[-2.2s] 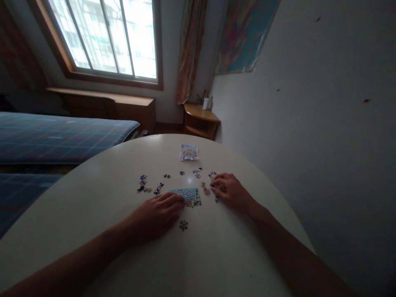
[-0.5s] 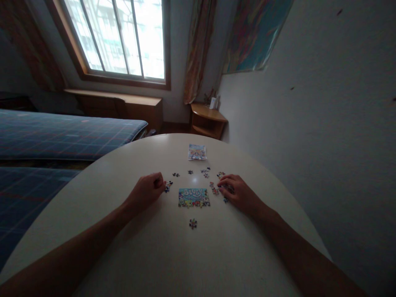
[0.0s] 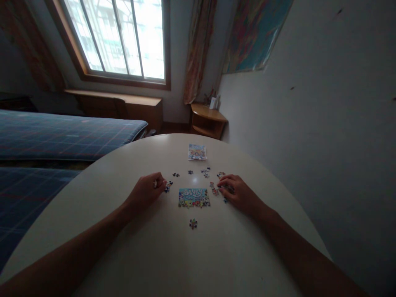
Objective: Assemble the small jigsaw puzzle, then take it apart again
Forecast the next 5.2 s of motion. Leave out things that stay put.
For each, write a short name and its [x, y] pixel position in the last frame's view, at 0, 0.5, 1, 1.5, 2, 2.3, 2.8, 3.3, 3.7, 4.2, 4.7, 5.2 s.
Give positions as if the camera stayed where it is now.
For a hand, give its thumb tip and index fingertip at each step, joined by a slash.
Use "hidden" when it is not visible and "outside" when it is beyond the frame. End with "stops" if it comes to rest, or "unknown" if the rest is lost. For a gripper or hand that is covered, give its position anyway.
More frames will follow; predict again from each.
left hand: [165, 182]/[157, 188] [166, 180]/[168, 180] [151, 176]/[153, 171] [151, 174]/[154, 176] [156, 176]/[155, 175] [159, 174]/[158, 175] [161, 178]/[161, 172] stops
right hand: [220, 189]/[218, 187] [220, 190]/[217, 187] [224, 184]/[219, 184] [221, 189]/[218, 185] [219, 187]/[219, 176] [214, 194]/[215, 177] [235, 182]/[234, 174] [245, 186]/[239, 184] [236, 188]/[234, 188] [231, 187]/[229, 185] [218, 190]/[216, 184] [238, 193]/[241, 195]

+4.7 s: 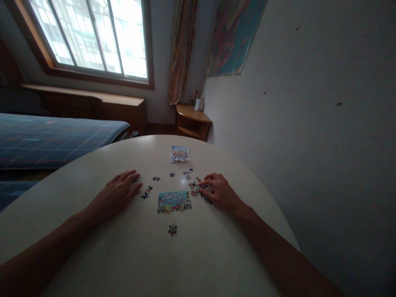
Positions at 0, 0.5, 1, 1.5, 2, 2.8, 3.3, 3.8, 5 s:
reddish multicolored puzzle piece: hidden hidden hidden [210, 199] [213, 201] [213, 201] [213, 204] [183, 213] [178, 214]
left hand: [140, 185]/[140, 176] [140, 185]/[140, 176] [160, 210]/[169, 203] [158, 210]/[167, 205] [158, 209]/[167, 205] [158, 209]/[167, 204] [158, 209]/[168, 204] [160, 209]/[169, 204] [165, 216]/[175, 213]
right hand: [200, 190]/[198, 185] [219, 192]/[222, 194] [218, 197]/[223, 198] [211, 198]/[208, 195] [213, 202]/[213, 199] [216, 202]/[211, 198] [215, 207]/[215, 205] [184, 216]/[190, 221] [182, 219]/[179, 215]

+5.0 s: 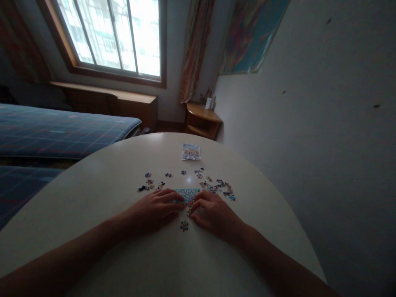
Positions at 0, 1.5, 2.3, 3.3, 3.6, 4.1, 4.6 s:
left hand: [177, 213]/[187, 210] [176, 212]/[188, 211] [174, 212]/[187, 208] [173, 206]/[182, 201] [173, 206]/[182, 201] [172, 206]/[181, 201] [169, 204]/[177, 200]
right hand: [193, 217]/[191, 213] [191, 212]/[190, 209] [195, 210]/[192, 203] [200, 190]/[195, 187] [202, 185]/[196, 183] [205, 185]/[197, 180] [206, 189]/[202, 185]

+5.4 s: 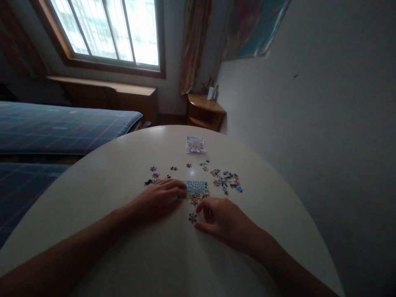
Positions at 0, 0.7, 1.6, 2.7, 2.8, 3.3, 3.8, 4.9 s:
dark blue patterned puzzle piece: [174, 168] [174, 168] hidden [172, 178] [171, 177] [192, 195] stops
left hand: [179, 200]/[187, 197] [179, 200]/[187, 196] [174, 178]/[179, 169] [171, 177]/[171, 178] [172, 177]/[173, 176] [191, 194]/[191, 196] [191, 198]/[188, 197] [192, 199]/[189, 198]
right hand: [198, 226]/[197, 216] [194, 225]/[194, 219] [198, 210]/[199, 209] [198, 212]/[197, 212] [197, 211]/[197, 212] [194, 201]/[192, 192] [199, 195]/[190, 193] [196, 201]/[193, 194]

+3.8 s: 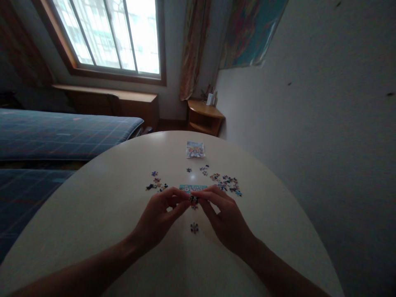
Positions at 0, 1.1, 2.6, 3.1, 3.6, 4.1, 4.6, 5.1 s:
dark blue patterned puzzle piece: [194, 199] [194, 200] [195, 204] [195, 206] stops
left hand: [192, 202]/[189, 202] [192, 203]/[189, 202] [184, 204]/[188, 190] [180, 210]/[188, 196] [180, 210]/[188, 197] [180, 210]/[188, 197] [185, 210]/[190, 208] [187, 207]/[189, 210]
right hand: [200, 199]/[190, 197] [196, 205]/[193, 198] [199, 208]/[195, 202] [199, 211]/[195, 205] [198, 212]/[193, 206] [198, 214]/[194, 206] [204, 215]/[201, 212] [203, 212]/[201, 213]

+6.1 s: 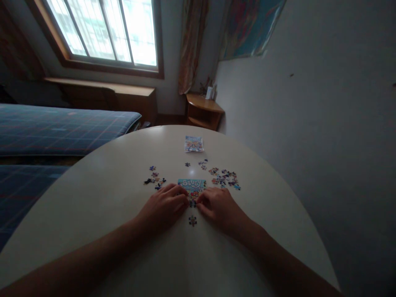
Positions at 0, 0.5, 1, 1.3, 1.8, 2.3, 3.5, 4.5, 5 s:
dark blue patterned puzzle piece: [193, 203] [193, 202] [189, 195] [190, 196] [192, 204] stops
left hand: [187, 203]/[188, 207] [187, 202]/[191, 202] [187, 193]/[190, 194] [188, 195]/[186, 200] [186, 203]/[189, 207] [186, 203]/[187, 206] [187, 199]/[188, 204] [184, 203]/[189, 205] [187, 218]/[187, 218]
right hand: [200, 204]/[198, 206] [197, 203]/[197, 204] [190, 198]/[191, 197] [193, 199]/[192, 200] [197, 204]/[196, 204] [198, 202]/[197, 203] [199, 201]/[198, 204] [201, 207]/[201, 206] [196, 221]/[195, 218]

